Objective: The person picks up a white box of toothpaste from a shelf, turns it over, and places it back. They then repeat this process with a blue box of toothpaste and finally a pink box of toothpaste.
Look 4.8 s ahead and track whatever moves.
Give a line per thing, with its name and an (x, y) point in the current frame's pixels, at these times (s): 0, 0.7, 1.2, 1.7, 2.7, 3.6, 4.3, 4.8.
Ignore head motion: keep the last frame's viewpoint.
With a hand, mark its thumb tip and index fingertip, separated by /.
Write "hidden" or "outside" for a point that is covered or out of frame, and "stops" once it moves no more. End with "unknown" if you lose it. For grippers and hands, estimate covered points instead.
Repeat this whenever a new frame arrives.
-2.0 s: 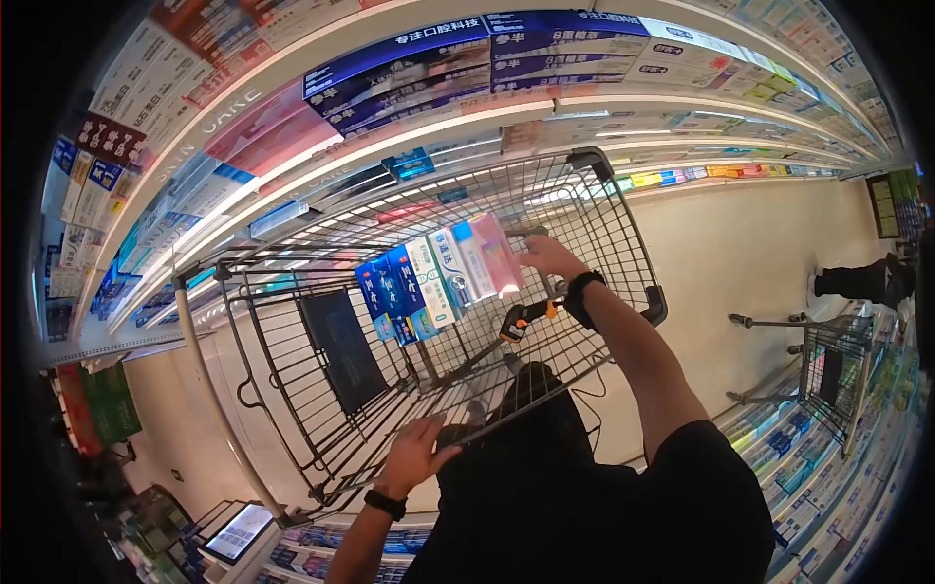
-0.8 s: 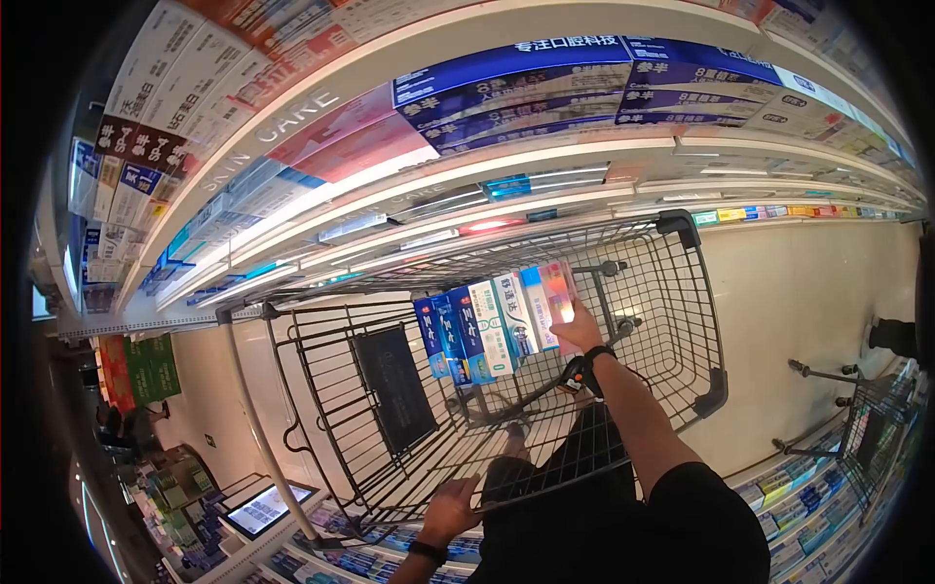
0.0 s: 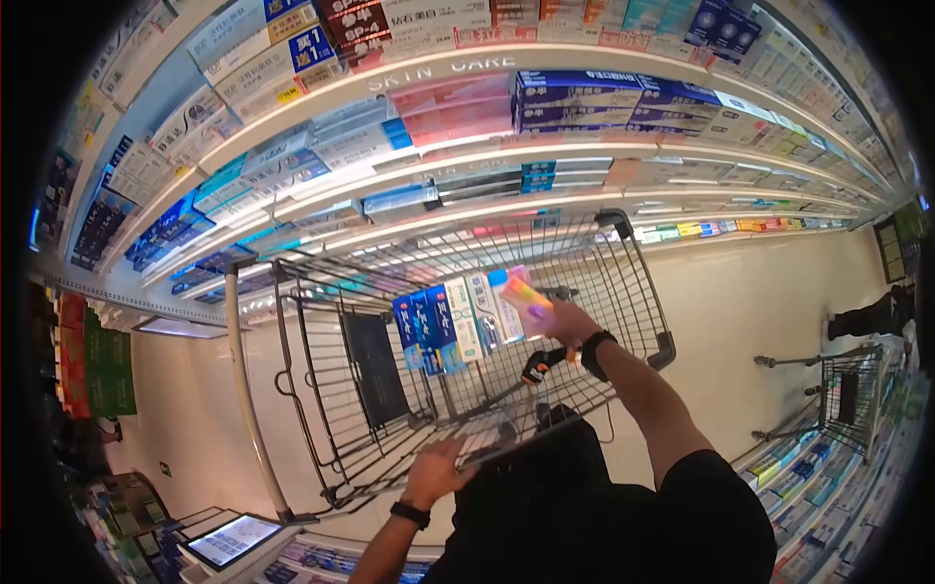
pink holographic toothpaste box: (529, 304) (560, 422) (630, 447) (657, 444) (573, 482) (537, 466) (526, 483) (531, 434)
left hand: (475, 467)/(463, 434) (496, 446)/(473, 398) (575, 490)/(550, 443) (594, 501)/(580, 450) (497, 527)/(471, 444) (464, 500)/(453, 439) (476, 529)/(436, 446) (465, 466)/(454, 417)
right hand: (539, 330)/(540, 314) (644, 414)/(665, 354) (687, 449)/(683, 408) (702, 449)/(714, 412) (636, 480)/(647, 424) (597, 486)/(617, 454) (612, 476)/(607, 426) (612, 447)/(617, 392)

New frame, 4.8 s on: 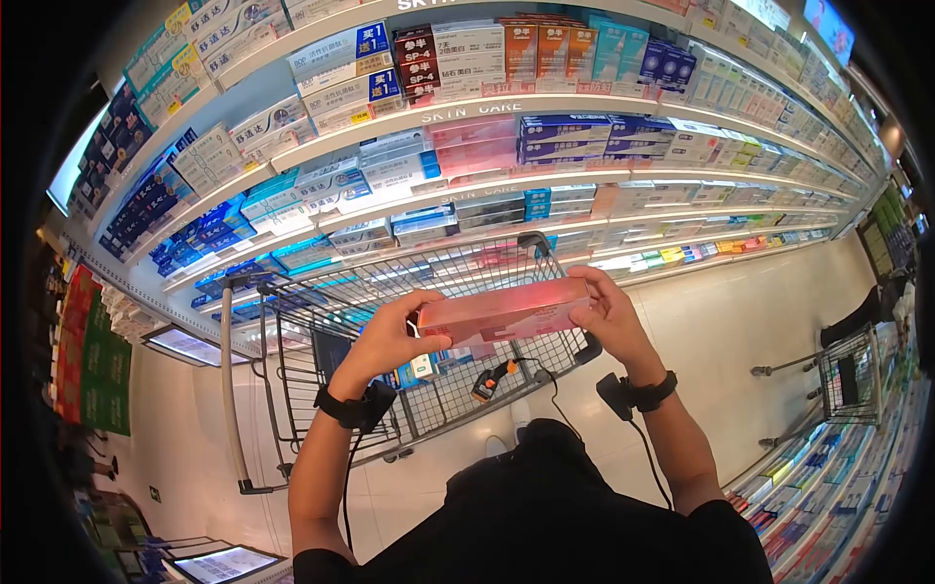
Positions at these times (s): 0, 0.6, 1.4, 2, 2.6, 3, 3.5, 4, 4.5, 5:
pink holographic toothpaste box: (504, 312) (458, 187) (464, 172) (473, 176) stops
left hand: (450, 345)/(444, 305) (434, 195)/(428, 172) (441, 169)/(439, 153) (449, 173)/(447, 156) (451, 172)/(446, 153) (450, 176)/(445, 161) (449, 177)/(437, 166) stops
right hand: (573, 316)/(568, 272) (574, 259)/(574, 232) (574, 293)/(569, 284) stops

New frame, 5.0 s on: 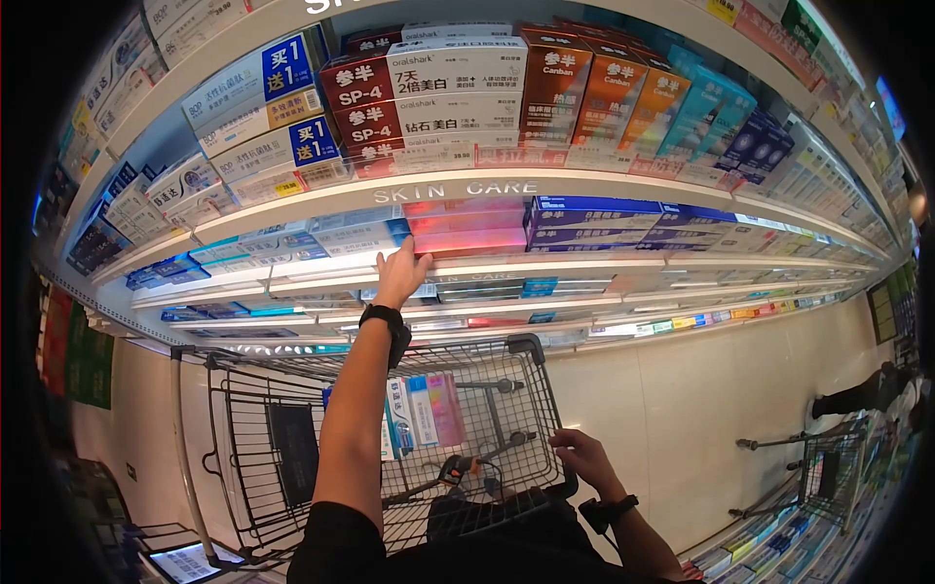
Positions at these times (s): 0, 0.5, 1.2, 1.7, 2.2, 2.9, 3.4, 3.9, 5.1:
left hand: (430, 256)/(412, 241) (426, 245)/(415, 248) (420, 245)/(412, 243) (421, 249)/(412, 252) (426, 250)/(415, 254) (422, 255)/(405, 244) (395, 481)/(391, 453) (413, 552)/(400, 520) (413, 541)/(401, 520)
right hand: (558, 450)/(556, 433) (528, 390)/(525, 364) (499, 280)/(508, 247) (502, 282)/(507, 247) (504, 282)/(508, 244) (500, 286)/(504, 248) (443, 406)/(450, 396) (434, 426)/(457, 406) (446, 440)/(466, 410)

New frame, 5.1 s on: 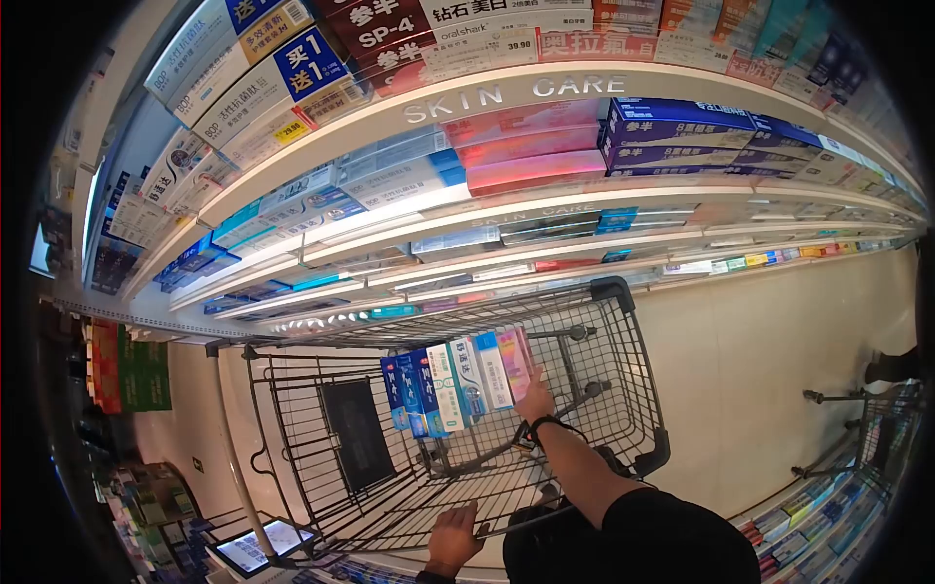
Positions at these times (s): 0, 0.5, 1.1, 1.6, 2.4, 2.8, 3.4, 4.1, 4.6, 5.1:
pink holographic toothpaste box: (516, 364) (518, 367) (519, 441) outside outside outside outside (518, 168) (527, 158) (532, 149)
left hand: (488, 525)/(475, 503) (487, 525)/(473, 504) (496, 546)/(472, 509) outside/(385, 571) outside outside outside/(460, 575) (460, 212)/(439, 177) (482, 191)/(464, 158) (491, 189)/(459, 152)
right hand: (520, 402)/(541, 367) (519, 406)/(544, 377) (545, 466)/(552, 457) outside outside outside outside/(626, 571) (654, 344)/(648, 316) (660, 347)/(652, 328) (649, 362)/(642, 341)

